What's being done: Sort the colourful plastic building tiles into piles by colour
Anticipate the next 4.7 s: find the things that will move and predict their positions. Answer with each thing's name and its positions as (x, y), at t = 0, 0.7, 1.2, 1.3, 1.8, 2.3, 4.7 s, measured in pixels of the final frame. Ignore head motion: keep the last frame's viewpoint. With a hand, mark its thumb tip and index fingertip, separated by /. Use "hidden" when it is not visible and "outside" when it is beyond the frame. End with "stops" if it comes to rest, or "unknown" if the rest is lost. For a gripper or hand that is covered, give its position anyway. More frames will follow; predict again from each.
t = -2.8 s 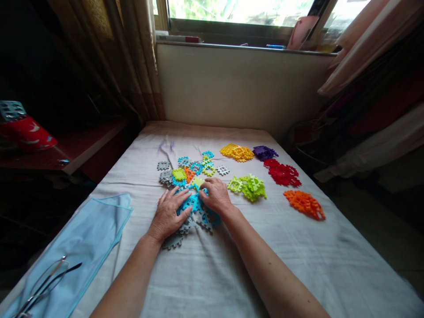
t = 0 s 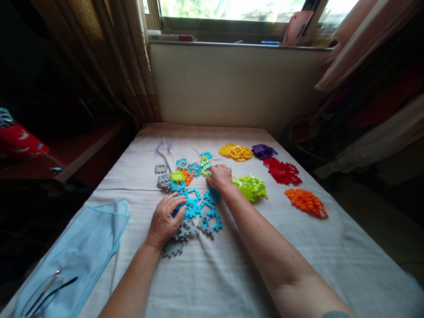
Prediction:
lime green frame tile: (207, 173) (244, 175) (256, 182) (256, 182) hidden hidden hidden
small lime green tile: (205, 163) (205, 163) (205, 163) (205, 163) (205, 163) (204, 161) (268, 200)
right hand: (210, 177)/(210, 172) (240, 179)/(243, 171) (257, 186)/(259, 178) (257, 186)/(259, 178) (218, 179)/(217, 173) (207, 167)/(201, 163) unknown

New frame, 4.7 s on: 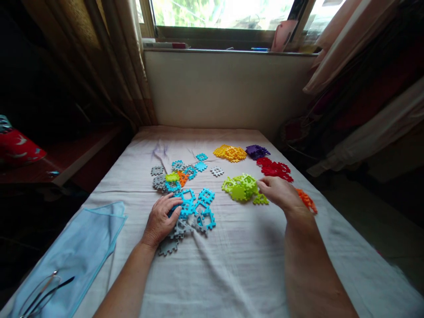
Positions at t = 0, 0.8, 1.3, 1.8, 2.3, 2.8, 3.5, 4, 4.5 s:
lime green square tile: (172, 178) (172, 178) (180, 180) (173, 182) (175, 181) (237, 180) (260, 201) stops
left hand: (179, 208)/(182, 203) (178, 206)/(182, 204) (179, 207)/(182, 203) (179, 207)/(182, 204) (175, 204)/(179, 205) (176, 204)/(179, 205) (177, 205)/(180, 205) (171, 202)/(176, 202) (170, 201)/(175, 201)

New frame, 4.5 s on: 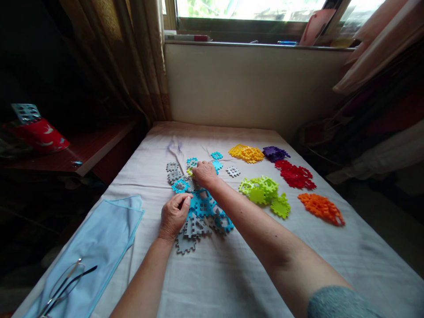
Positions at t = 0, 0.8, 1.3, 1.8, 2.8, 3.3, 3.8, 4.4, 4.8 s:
lime green frame tile: (191, 172) (260, 191) hidden hidden hidden hidden hidden hidden hidden
blue square frame tile: (217, 155) (217, 155) (217, 155) (217, 155) (217, 155) (217, 155) (203, 157) hidden hidden
left hand: (188, 198)/(193, 199) (189, 199)/(193, 199) (190, 199)/(192, 199) (190, 200)/(193, 200) (185, 197)/(189, 197) (166, 192)/(169, 189) (171, 191)/(166, 181) (171, 189)/(167, 180) (177, 174)/(172, 169)
right hand: (194, 175)/(194, 175) (251, 190)/(253, 191) (251, 199)/(274, 183) (246, 183)/(262, 173) (219, 171)/(224, 171) (215, 160)/(217, 156) (178, 162)/(183, 158) (201, 200)/(201, 182) (214, 232)/(215, 202)

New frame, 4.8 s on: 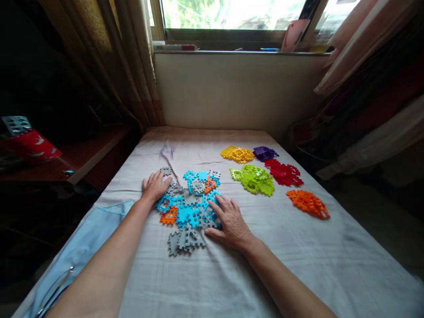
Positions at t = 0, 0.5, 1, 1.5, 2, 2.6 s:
heap of blue and grey tiles: (191, 209) (192, 207) (195, 201) (191, 204) stops
grey square tile: hidden hidden hidden (202, 218) (204, 216) (245, 199)
left hand: (169, 178)/(165, 173) (188, 223)/(181, 199) (191, 219)/(188, 204) (165, 185)/(167, 181) (145, 182)/(147, 182) (147, 182)/(148, 181)
right hand: (206, 233)/(207, 204) (213, 216)/(213, 204) (220, 211)/(220, 203) (243, 205)/(242, 196) (199, 222)/(202, 211) (247, 204)/(247, 198)

